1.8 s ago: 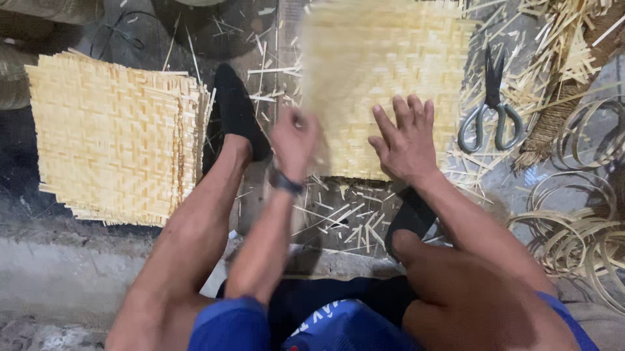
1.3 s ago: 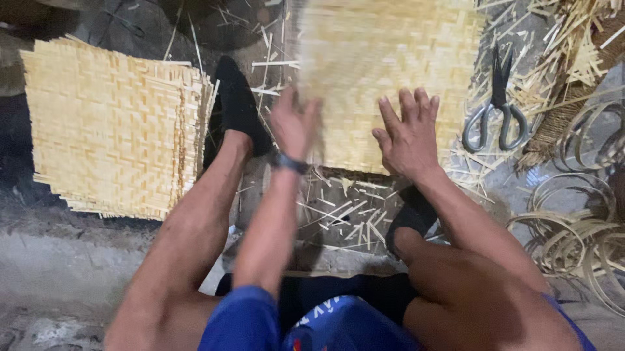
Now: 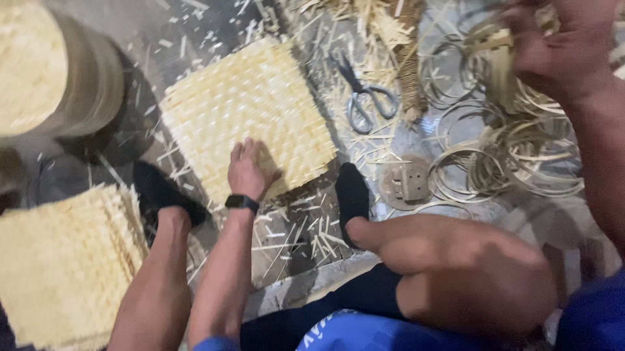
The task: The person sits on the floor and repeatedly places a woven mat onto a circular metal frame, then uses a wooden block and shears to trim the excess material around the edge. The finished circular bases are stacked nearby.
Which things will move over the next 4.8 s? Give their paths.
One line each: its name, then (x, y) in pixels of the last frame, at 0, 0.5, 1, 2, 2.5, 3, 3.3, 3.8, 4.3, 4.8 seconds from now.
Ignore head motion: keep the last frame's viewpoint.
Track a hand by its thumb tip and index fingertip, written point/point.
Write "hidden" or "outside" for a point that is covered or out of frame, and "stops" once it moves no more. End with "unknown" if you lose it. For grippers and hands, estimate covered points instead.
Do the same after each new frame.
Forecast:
woven bamboo mat: (249, 122) (249, 122) (249, 122) (249, 122) (249, 122) (249, 122) (249, 122) (254, 145) (256, 132) (258, 141)
thin bamboo hoop: hidden (235, 140) (221, 144) (254, 152) (260, 150) (262, 147) (264, 148) (256, 146) (255, 135) (257, 142)
left hand: (278, 166)/(254, 137) (149, 168)/(172, 166) (153, 182)/(165, 185) (198, 173)/(190, 169) (210, 175)/(205, 175) (216, 175)/(212, 176) (216, 174)/(214, 175) (222, 118)/(214, 116) (225, 93)/(222, 92) (231, 98)/(232, 107)
right hand: (520, 21)/(519, 38) (311, 56)/(303, 68) (298, 86)/(286, 72) (306, 116)/(306, 104) (313, 119)/(313, 112) (317, 119)/(319, 115) (317, 119)/(320, 114) (261, 214)/(246, 177) (260, 165)/(254, 150) (256, 78)/(262, 83)

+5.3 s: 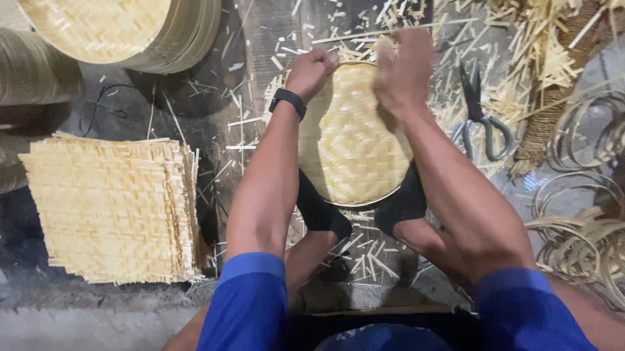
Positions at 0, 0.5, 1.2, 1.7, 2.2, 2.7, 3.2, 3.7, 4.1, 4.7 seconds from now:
woven bamboo mat: (355, 133) (349, 133) (354, 141) (354, 131) (378, 139) (372, 157) (372, 158) (374, 152) (363, 146) (366, 146)
thin bamboo hoop: (355, 134) (351, 133) (354, 144) (354, 135) (380, 139) (372, 154) (373, 158) (374, 153) (363, 148) (366, 148)
round wooden mold block: hidden hidden hidden hidden (380, 134) (372, 150) (374, 157) (373, 153) (363, 145) (367, 146)
large metal shears: (477, 115) (477, 115) (477, 115) (477, 115) (477, 115) (477, 115) (477, 115) (478, 125) (451, 152) (446, 120)
left hand: (334, 58)/(328, 63) (286, 125)/(287, 138) (282, 138)/(278, 141) (279, 130)/(288, 139) (277, 130)/(293, 125) (361, 164)/(316, 146) (358, 173)/(336, 141) (406, 159)/(383, 122) (398, 173)/(390, 133) (384, 179)/(399, 141)
right hand: (374, 47)/(381, 38) (281, 110)/(309, 92) (442, 141)/(455, 120) (433, 138)/(436, 136) (480, 107)/(448, 113) (380, 145)/(382, 106) (384, 157)/(388, 123) (472, 161)/(489, 147) (448, 168)/(467, 158) (453, 142)/(474, 141)

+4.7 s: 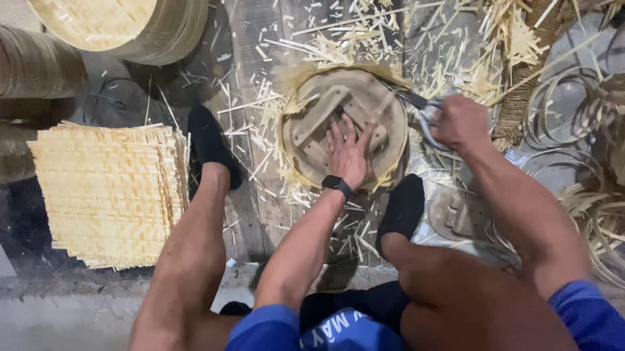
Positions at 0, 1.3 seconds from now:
left hand: (364, 160)/(374, 121) (374, 163)/(356, 126)
right hand: (427, 122)/(447, 121) (433, 105)/(434, 101)

